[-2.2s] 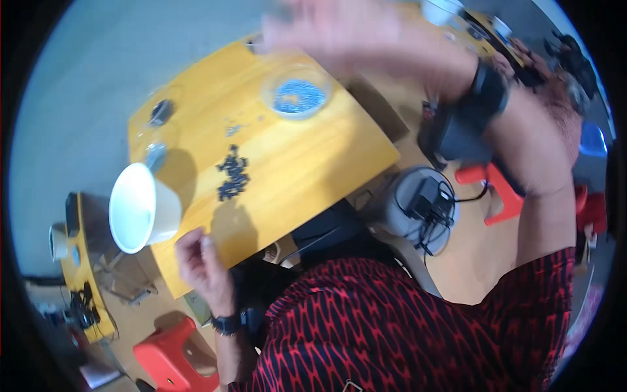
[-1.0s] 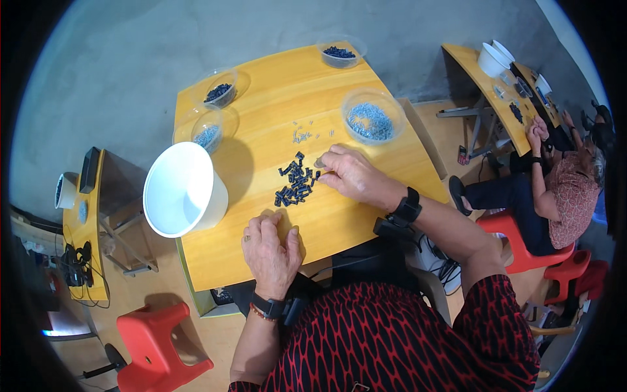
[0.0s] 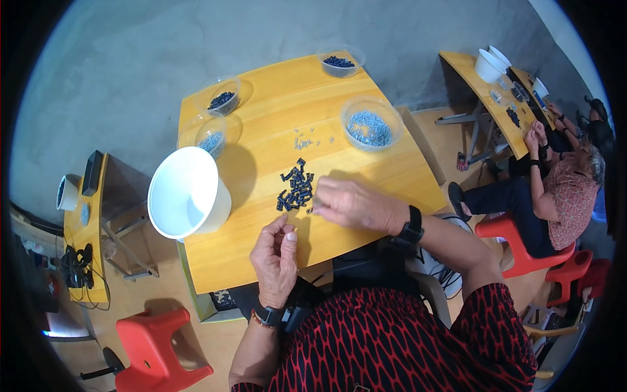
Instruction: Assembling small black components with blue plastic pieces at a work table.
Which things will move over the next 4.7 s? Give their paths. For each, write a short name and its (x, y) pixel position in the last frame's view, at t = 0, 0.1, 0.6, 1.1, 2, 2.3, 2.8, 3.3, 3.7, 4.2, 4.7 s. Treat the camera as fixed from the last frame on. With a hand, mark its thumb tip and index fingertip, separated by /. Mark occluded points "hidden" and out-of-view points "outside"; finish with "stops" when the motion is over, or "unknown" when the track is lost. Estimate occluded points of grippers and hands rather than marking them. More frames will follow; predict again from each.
small black plastic clip piece: (310, 210) (303, 226) (297, 233) (288, 234) (287, 232) (286, 233) (287, 232) (287, 228) (293, 230) (299, 232) (306, 234)
tiny silver-blue spring: hidden hidden hidden hidden hidden (327, 174) (322, 187) (315, 201) (297, 226) hidden hidden
left hand: (290, 231)/(287, 225) (296, 234)/(295, 229) (298, 237)/(298, 236) (289, 236)/(282, 234) (287, 236)/(282, 234) (285, 237)/(282, 234) (287, 236)/(282, 232) (283, 232)/(284, 231) (290, 232)/(292, 233) (300, 237)/(298, 242) (308, 240)/(302, 246)
right hand: (321, 209)/(328, 202) (315, 225)/(321, 217) (312, 231)/(316, 224) (335, 171)/(332, 155) (341, 192)/(328, 181) (340, 176)/(335, 169) (332, 174)/(334, 172) (321, 199)/(324, 197) (301, 229)/(303, 223) (315, 230)/(308, 228) (322, 239)/(307, 236)

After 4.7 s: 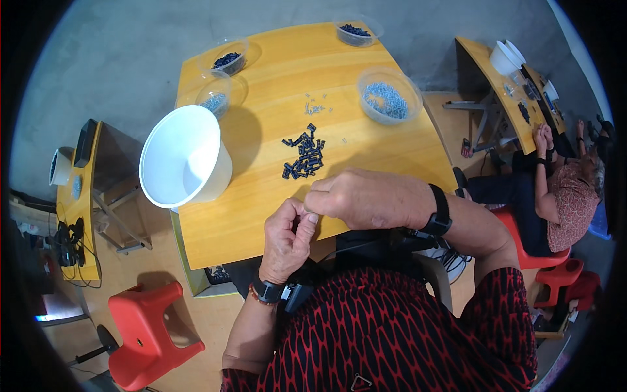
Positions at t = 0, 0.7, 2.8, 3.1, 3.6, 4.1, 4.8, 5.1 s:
small black plastic clip piece: (313, 207) (322, 211) (310, 207) (307, 206) (291, 199) (295, 200) stops
small black plastic clip piece: hidden hidden hidden hidden hidden hidden (335, 173) (320, 187)
left hand: (315, 213)/(308, 220) (319, 215)/(317, 214) (310, 210)/(307, 213) (308, 211)/(303, 213) (291, 203)/(290, 204) (294, 203)/(293, 204) stops
right hand: (334, 213)/(317, 209) (337, 208)/(324, 202) (324, 215)/(324, 211) (341, 194)/(342, 191) (350, 140)/(348, 136) (327, 171)/(328, 167) (342, 173)/(340, 168) (326, 186)/(321, 183)

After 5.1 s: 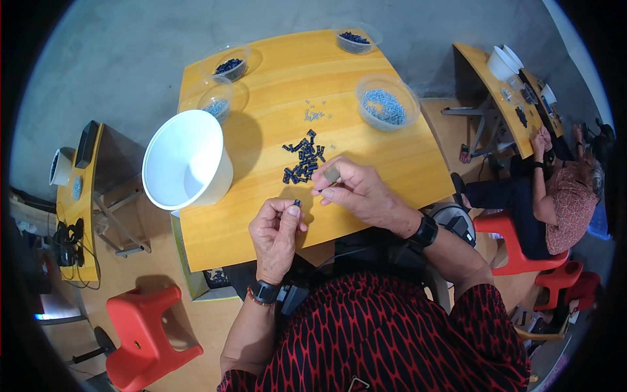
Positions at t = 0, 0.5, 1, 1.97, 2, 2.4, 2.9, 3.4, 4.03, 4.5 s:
small black plastic clip piece: (297, 203) (300, 204) (302, 205) (303, 205) (303, 205) (302, 203) (287, 206) (270, 209) (170, 255) hidden
small black plastic clip piece: (319, 191) (306, 197) (304, 201) (305, 203) (305, 203) (304, 199) (288, 203) (270, 207) (171, 254) hidden
left hand: (294, 207)/(296, 207) (297, 208)/(299, 210) (301, 208)/(301, 211) (303, 209)/(303, 214) (302, 208)/(303, 213) (297, 206)/(301, 210) (301, 211)/(304, 219) (267, 212)/(268, 215) (169, 254)/(175, 256) (181, 247)/(172, 241)
right hand: (325, 191)/(321, 187) (314, 198)/(312, 195) (315, 198)/(313, 195) (315, 206)/(316, 202) (315, 207)/(315, 202) (307, 221)/(311, 201) (308, 229)/(314, 212) (319, 188)/(316, 179) (326, 171)/(332, 168) (336, 176)/(338, 172)

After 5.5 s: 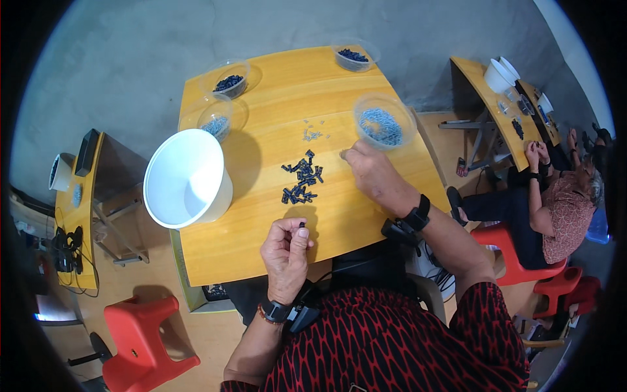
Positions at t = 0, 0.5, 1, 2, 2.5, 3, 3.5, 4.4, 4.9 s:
small black plastic clip piece: hidden hidden hidden hidden hidden hidden (308, 210) (303, 223) (304, 222)
right hand: (358, 164)/(352, 160) (357, 161)/(353, 158) (312, 209)/(313, 210) (314, 224)/(316, 223) (327, 191)/(330, 190) (327, 180)/(332, 174) (315, 208)/(307, 205) (310, 223)/(304, 219) (311, 230)/(312, 223)

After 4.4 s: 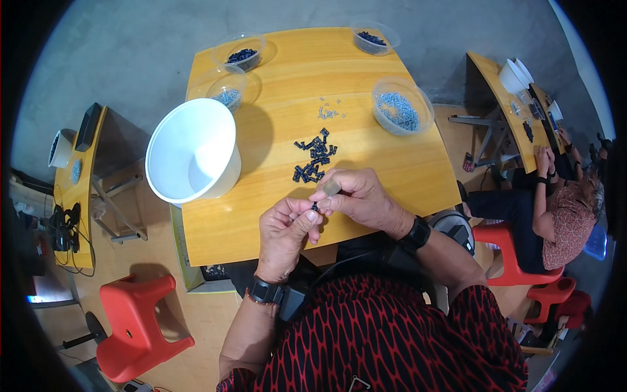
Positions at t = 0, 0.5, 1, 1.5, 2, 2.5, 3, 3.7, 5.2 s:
small black plastic clip piece: (315, 209) (316, 207) (323, 211) (261, 220) (194, 228) hidden hidden hidden hidden
small black plastic clip piece: (315, 204) (316, 203) (324, 210) (262, 218) (195, 226) hidden hidden hidden hidden
small black plastic clip piece: hidden hidden hidden hidden hidden hidden (308, 158) (316, 203) (309, 203)
left hand: (314, 211)/(315, 209) (311, 211)/(312, 208) (318, 214)/(320, 214) (314, 211)/(316, 215) (199, 230)/(197, 233) (182, 254)/(182, 254) (186, 251)/(178, 247) (314, 207)/(312, 205) (311, 208)/(309, 202)
right hand: (323, 204)/(317, 199) (324, 212)/(324, 205) (326, 224)/(334, 212) (320, 223)/(323, 213) (307, 166)/(305, 163) (308, 164)/(309, 162) (316, 162)/(317, 159) (342, 179)/(342, 176) (344, 148)/(346, 148)

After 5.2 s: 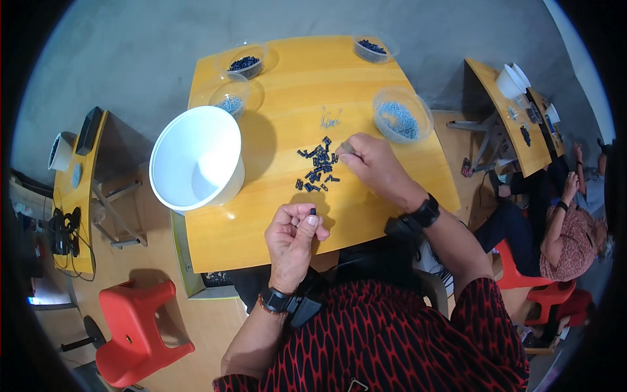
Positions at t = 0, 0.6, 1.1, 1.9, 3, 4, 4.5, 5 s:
small black plastic clip piece: (312, 211) (306, 212) (312, 217) (323, 220) stops
small black plastic clip piece: (335, 179) (335, 179) (335, 179) (335, 179) (340, 182) (329, 207) (326, 212) (326, 217)
left hand: (315, 216)/(312, 209) (305, 214)/(304, 206) (307, 221)/(304, 216) (316, 225)/(315, 224) (316, 223)/(317, 217) (315, 222)/(320, 216) (314, 221)/(319, 215) (319, 223)/(322, 219)
right hand: (346, 156)/(348, 156) (332, 207)/(327, 204) (326, 215)/(320, 213) (335, 216)/(331, 214) (345, 186)/(350, 182) (335, 206)/(329, 200) (334, 211)/(330, 205) (330, 212)/(332, 212)

